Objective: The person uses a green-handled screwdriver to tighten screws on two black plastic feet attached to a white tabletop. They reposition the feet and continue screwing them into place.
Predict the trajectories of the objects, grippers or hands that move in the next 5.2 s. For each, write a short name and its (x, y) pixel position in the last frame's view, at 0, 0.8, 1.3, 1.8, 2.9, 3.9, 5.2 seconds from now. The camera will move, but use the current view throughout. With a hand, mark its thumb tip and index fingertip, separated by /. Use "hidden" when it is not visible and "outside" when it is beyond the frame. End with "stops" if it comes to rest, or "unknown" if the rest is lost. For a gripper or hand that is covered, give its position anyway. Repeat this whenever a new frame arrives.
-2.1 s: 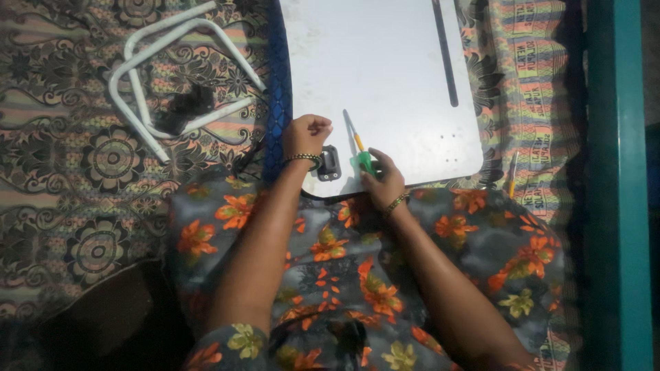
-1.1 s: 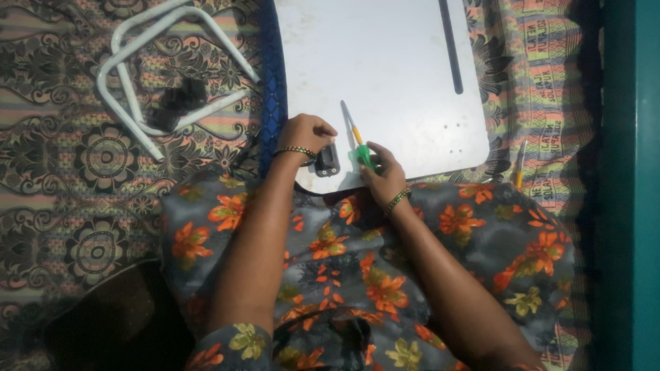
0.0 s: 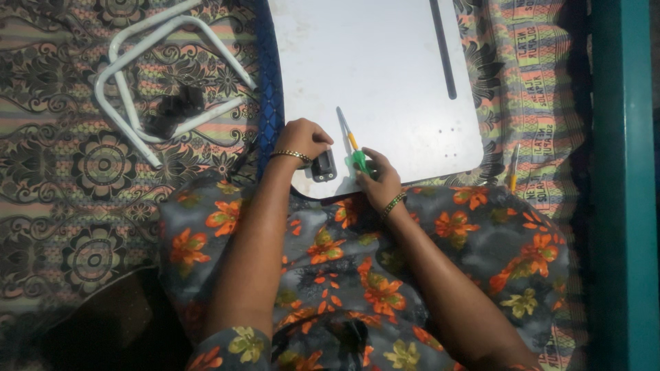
green-handled screwdriver: (357, 156) (357, 158) (357, 158) (356, 159) (371, 154) (366, 110) (365, 115)
left hand: (329, 147)/(331, 141) (325, 149)/(333, 145) (326, 148)/(333, 146) (327, 147)/(333, 142) (313, 99)/(320, 112) (326, 83)/(335, 106) (328, 84)/(337, 107)
right hand: (359, 174)/(365, 148) (359, 175)/(364, 150) (359, 175)/(363, 150) (358, 176)/(362, 151) (374, 161)/(388, 150) (375, 109)/(385, 85) (374, 116)/(383, 93)

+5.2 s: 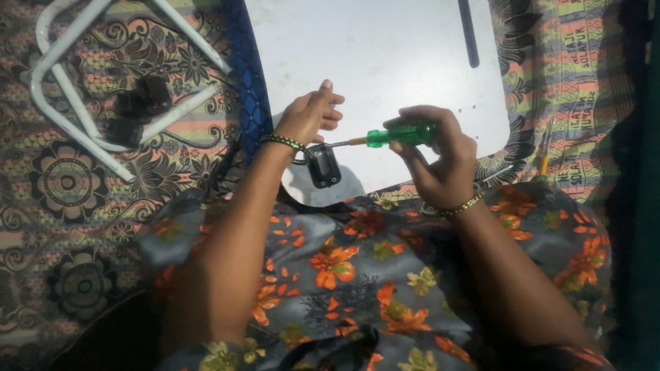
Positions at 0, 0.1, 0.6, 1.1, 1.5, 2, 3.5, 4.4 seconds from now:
green-handled screwdriver: (382, 138) (381, 139) (374, 147) (398, 137) (375, 140) (369, 143) (363, 144) (358, 146)
left hand: (329, 82)/(340, 102) (329, 83)/(341, 104) (348, 106)/(355, 109) (377, 144)/(388, 131) (352, 146)/(365, 137) (353, 156)/(360, 144) (347, 152)/(355, 143) (343, 153)/(354, 146)
right hand: (394, 138)/(406, 110) (393, 140)/(407, 112) (377, 153)/(401, 129) (398, 136)/(434, 125) (385, 142)/(400, 108) (373, 147)/(390, 112) (370, 151)/(393, 121) (376, 152)/(375, 135)

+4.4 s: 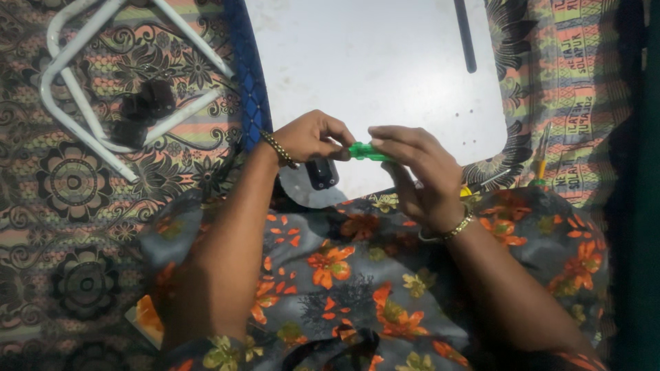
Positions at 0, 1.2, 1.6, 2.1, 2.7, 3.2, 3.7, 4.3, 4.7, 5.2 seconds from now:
left hand: (346, 157)/(356, 151) (353, 154)/(359, 150) (354, 156)/(361, 151) (353, 156)/(360, 152) (352, 158)/(360, 154) (353, 160)/(360, 154) (350, 160)/(355, 155) (345, 160)/(360, 149) (345, 157)/(359, 148) (341, 164)/(351, 163)
right hand: (378, 157)/(378, 140) (373, 165)/(405, 139) (369, 160)/(395, 130) (367, 159)/(371, 141) (385, 149)/(373, 139) (373, 170)/(403, 139) (374, 168)/(384, 145) (368, 162)/(369, 143) (359, 172)/(383, 141) (367, 169)/(383, 123)

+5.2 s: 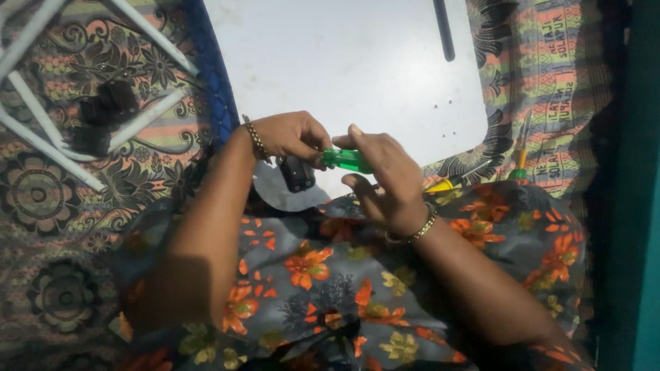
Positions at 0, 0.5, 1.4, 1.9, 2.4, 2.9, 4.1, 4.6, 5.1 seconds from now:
green-handled screwdriver: (334, 158) (331, 164) (335, 164) (331, 164) (332, 167) (332, 165) (332, 167) (359, 170) (340, 161)
left hand: (320, 164)/(330, 162) (316, 164)/(329, 160) (320, 162)/(333, 156) (327, 96)/(337, 65) (332, 96)/(337, 65) (334, 100)/(338, 70) (339, 103)/(338, 75) (373, 162)/(377, 138) (381, 171)/(369, 131)
right hand: (339, 173)/(349, 128) (344, 173)/(336, 146) (353, 170)/(345, 152) (336, 180)/(350, 152) (334, 184)/(356, 160) (354, 174)/(347, 153) (331, 186)/(342, 160) (338, 174)/(373, 156) (342, 174)/(348, 151)

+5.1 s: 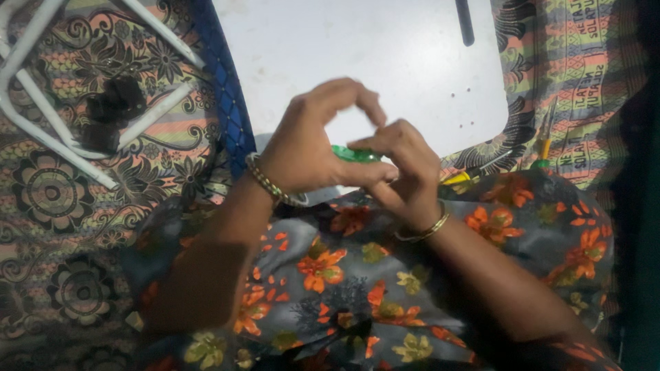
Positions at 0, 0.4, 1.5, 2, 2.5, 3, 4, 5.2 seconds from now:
green-handled screwdriver: (349, 155) (358, 153) (356, 175) (359, 171) (356, 164) (357, 147) (337, 157) (346, 152)
left hand: (392, 164)/(379, 122) (379, 176)/(378, 58) (373, 176)/(357, 42) (373, 168)/(358, 33) (377, 156)/(356, 32) (394, 158)/(371, 139) (365, 188)/(377, 163) (375, 178)/(367, 158)
right hand: (351, 168)/(357, 144) (367, 164)/(353, 143) (344, 173)/(361, 156) (360, 167)/(343, 157) (345, 165)/(351, 146) (352, 149)/(372, 130) (345, 167)/(340, 140) (347, 167)/(357, 132)

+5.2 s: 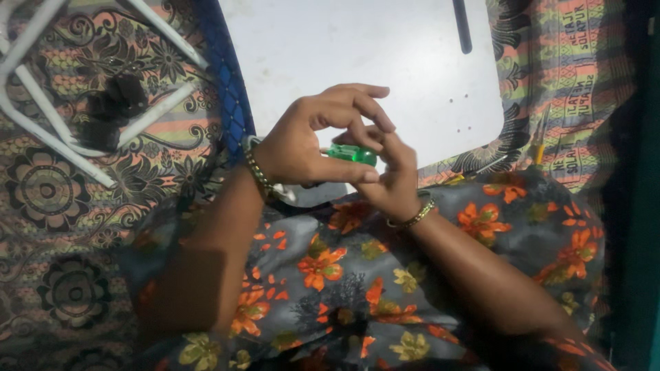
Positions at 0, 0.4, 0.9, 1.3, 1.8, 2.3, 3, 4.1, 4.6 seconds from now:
green-handled screwdriver: (342, 153) (355, 160) (351, 181) (359, 181) (362, 185) (357, 187) (364, 181) (360, 179) (353, 159)
left hand: (371, 178)/(363, 158) (355, 178)/(372, 174) (357, 178)/(372, 191) (361, 180)/(375, 189) (361, 181)/(410, 138) (360, 183)/(406, 137) (385, 179)/(412, 135) (375, 176)/(395, 68) (334, 87)/(370, 42)
right hand: (342, 167)/(353, 134) (349, 170)/(343, 131) (349, 170)/(355, 145) (355, 173)/(362, 143) (362, 173)/(352, 169) (351, 171)/(347, 154) (348, 173)/(367, 155) (358, 167)/(366, 170) (355, 164)/(366, 147)

